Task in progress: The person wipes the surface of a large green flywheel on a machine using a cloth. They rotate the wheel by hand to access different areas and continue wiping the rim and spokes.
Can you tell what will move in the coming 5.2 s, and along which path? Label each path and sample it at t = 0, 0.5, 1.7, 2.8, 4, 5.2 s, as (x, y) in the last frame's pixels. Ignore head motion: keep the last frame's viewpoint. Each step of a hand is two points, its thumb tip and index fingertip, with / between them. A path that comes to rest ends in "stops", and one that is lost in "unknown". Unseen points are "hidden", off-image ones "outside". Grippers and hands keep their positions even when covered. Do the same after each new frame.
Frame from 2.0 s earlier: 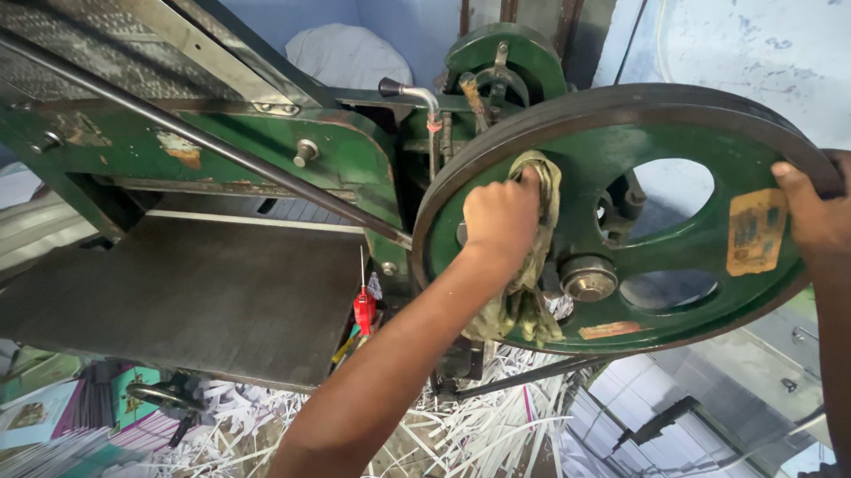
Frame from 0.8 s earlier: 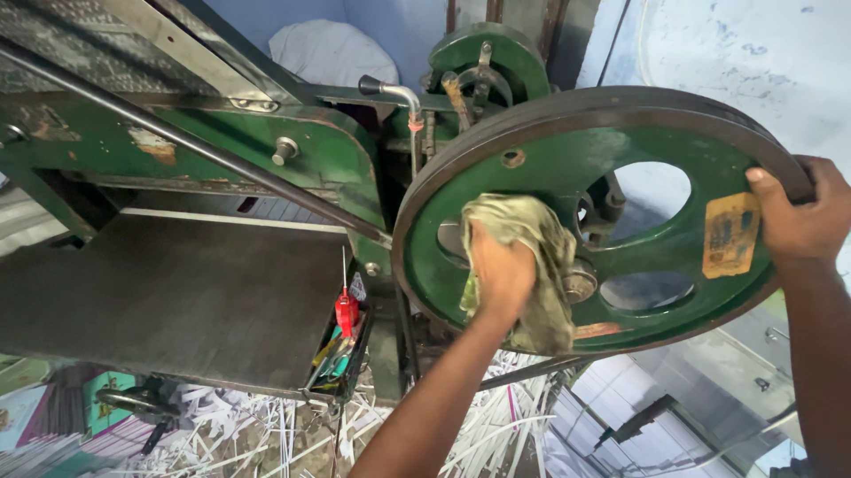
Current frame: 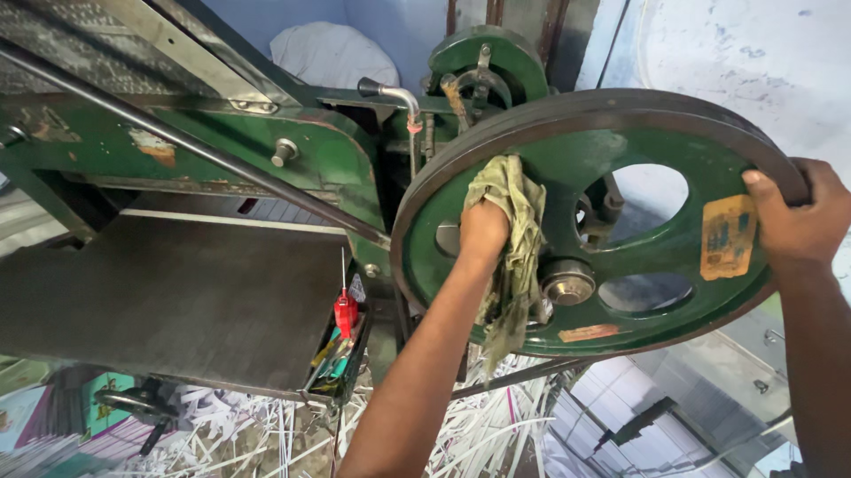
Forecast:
olive green cloth rag: (516, 246) (517, 252) (568, 254) (561, 212) (578, 228) (594, 210)
left hand: (496, 177)/(498, 183) (499, 187)/(500, 191) (572, 218)/(562, 192) (537, 165)/(550, 158) (562, 195)/(581, 189) (516, 173)/(521, 158)
right hand: (752, 182)/(778, 174) (751, 177)/(776, 173) (635, 263)/(715, 221) (565, 267)/(575, 235) (578, 257)/(600, 227) (532, 199)/(568, 161)

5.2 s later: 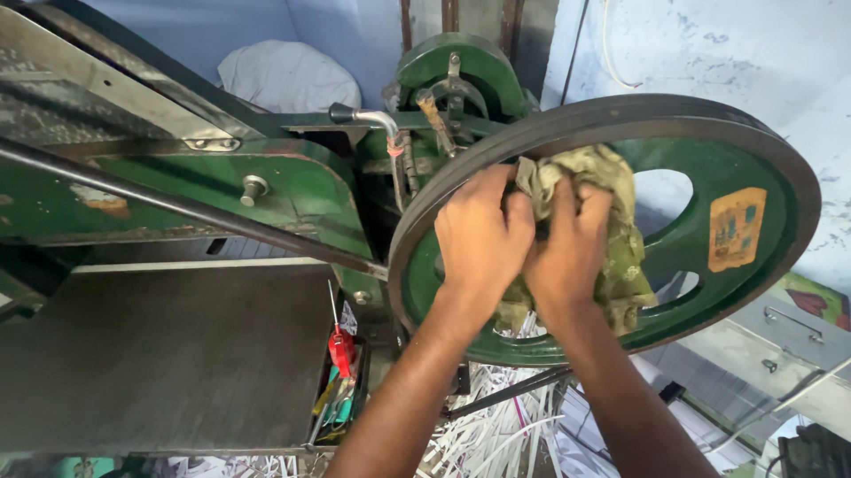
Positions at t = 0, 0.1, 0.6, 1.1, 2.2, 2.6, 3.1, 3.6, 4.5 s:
olive green cloth rag: (598, 219) (598, 217) (595, 211) (629, 237) (691, 266) (695, 268) (659, 231) (581, 199) (458, 265)
left hand: (515, 190)/(517, 174) (518, 195)/(519, 175) (541, 211)/(538, 183) (529, 177)/(519, 126) (518, 169)/(514, 133) (516, 184)/(515, 135) (513, 179)/(519, 132) (483, 176)/(502, 138) (499, 154)/(514, 121)
right hand: (528, 212)/(563, 170) (534, 210)/(558, 173) (570, 206)/(597, 163) (653, 212)/(682, 163) (726, 240)/(747, 217) (744, 219)/(740, 209) (679, 192)/(676, 186) (578, 194)/(582, 173) (470, 248)/(473, 218)

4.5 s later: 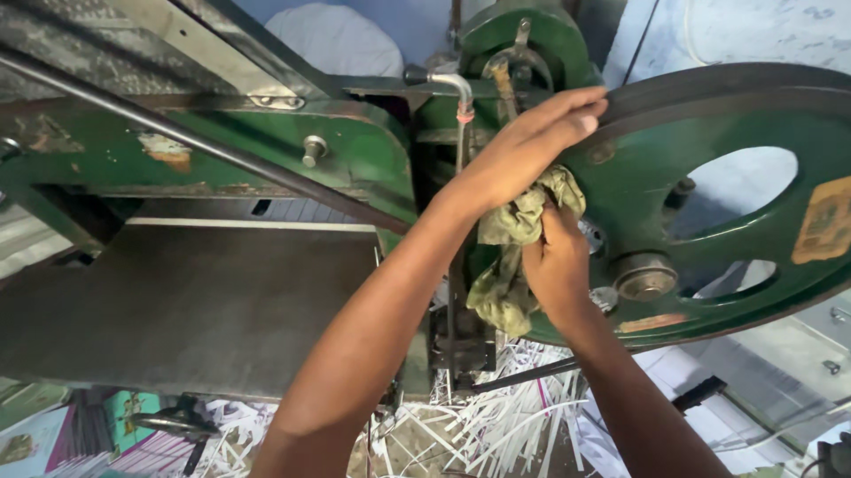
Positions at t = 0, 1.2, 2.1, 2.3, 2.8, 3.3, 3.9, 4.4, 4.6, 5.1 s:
olive green cloth rag: (516, 239) (470, 322) (541, 272) (554, 264) (624, 211) (618, 242) (622, 264) (652, 262) (648, 266) (642, 274)
large green flywheel: (665, 212) (645, 211) (669, 212) (674, 210) (680, 207) (680, 208) (669, 211) (665, 210) stops
left hand: (583, 124)/(597, 91) (607, 180)/(623, 118) (593, 196)/(620, 134) (591, 197)/(617, 133) (583, 200)/(599, 150) (568, 282)/(564, 236) (585, 274)/(557, 271) (582, 271)/(552, 270) (574, 280)/(544, 273) (573, 281)/(546, 266)
right hand: (530, 223)/(536, 193) (490, 284)/(498, 239) (569, 206)/(579, 180) (586, 208)/(616, 159) (638, 189)/(699, 145) (630, 220)/(684, 189) (628, 253)/(673, 202) (710, 233)/(696, 197) (709, 247)/(688, 210) (695, 267)/(689, 224)

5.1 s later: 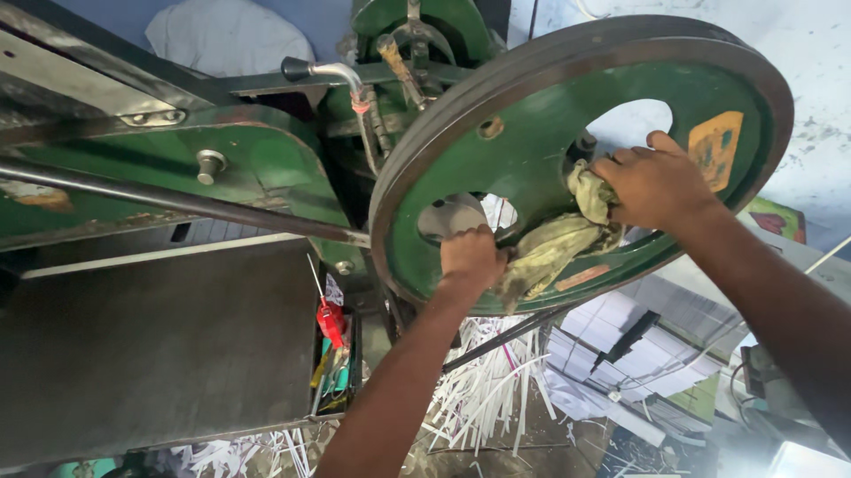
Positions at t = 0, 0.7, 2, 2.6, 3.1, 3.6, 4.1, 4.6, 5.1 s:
olive green cloth rag: (569, 232) (567, 236) (562, 240) (565, 241) (575, 246) (583, 258) (569, 283) (559, 283) (541, 307)
large green flywheel: (580, 167) (575, 169) (568, 172) (565, 174) (564, 174) (562, 175) (560, 176) (557, 174) (564, 172)
left hand: (510, 250)/(484, 240) (506, 249)/(482, 239) (491, 216)/(492, 217) (514, 215)/(510, 205) (540, 214)/(526, 196) (573, 227)/(545, 202) (593, 244)/(562, 198) (572, 228)/(559, 199) (561, 198)/(553, 192)
right hand: (614, 217)/(603, 177) (614, 215)/(603, 181) (601, 227)/(600, 200) (595, 246)/(600, 192) (586, 245)/(599, 200) (569, 259)/(568, 230) (556, 261)/(557, 225) (555, 262)/(544, 240) (578, 257)/(570, 236)

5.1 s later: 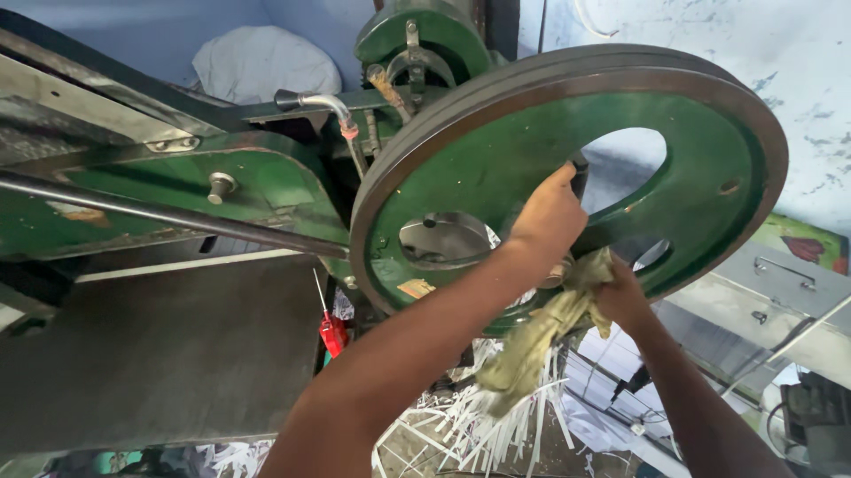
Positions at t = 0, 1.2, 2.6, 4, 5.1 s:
olive green cloth rag: (548, 329) (606, 254) (599, 269) (571, 309) (581, 305)
left hand: (561, 220)/(554, 213) (496, 278)/(469, 262) (493, 271)/(477, 252) (516, 235)/(511, 202) (510, 246)/(509, 231)
right hand: (588, 279)/(580, 257) (620, 227)/(611, 182) (613, 217)/(631, 184) (606, 243)/(615, 232) (615, 257)/(602, 241)

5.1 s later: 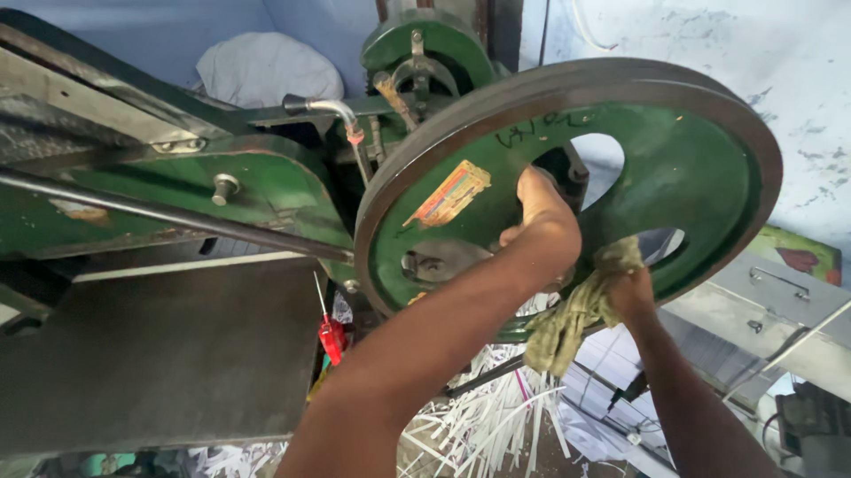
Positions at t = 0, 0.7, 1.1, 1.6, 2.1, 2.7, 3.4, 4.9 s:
olive green cloth rag: (578, 312) (640, 296) (650, 285) (658, 283) (679, 254) (718, 200) (693, 148) (564, 167)
left hand: (510, 252)/(509, 237) (493, 227)/(500, 204) (496, 224)/(500, 211) (499, 224)/(505, 206) (515, 237)/(520, 226) (711, 240)/(746, 159) (651, 207)/(688, 136) (534, 193)/(537, 140)
right hand: (613, 266)/(600, 249) (712, 241)/(694, 232) (721, 234)/(708, 222) (738, 227)/(723, 210) (741, 195)/(741, 187) (775, 161)/(748, 142) (725, 142)/(717, 124) (556, 172)/(565, 136)

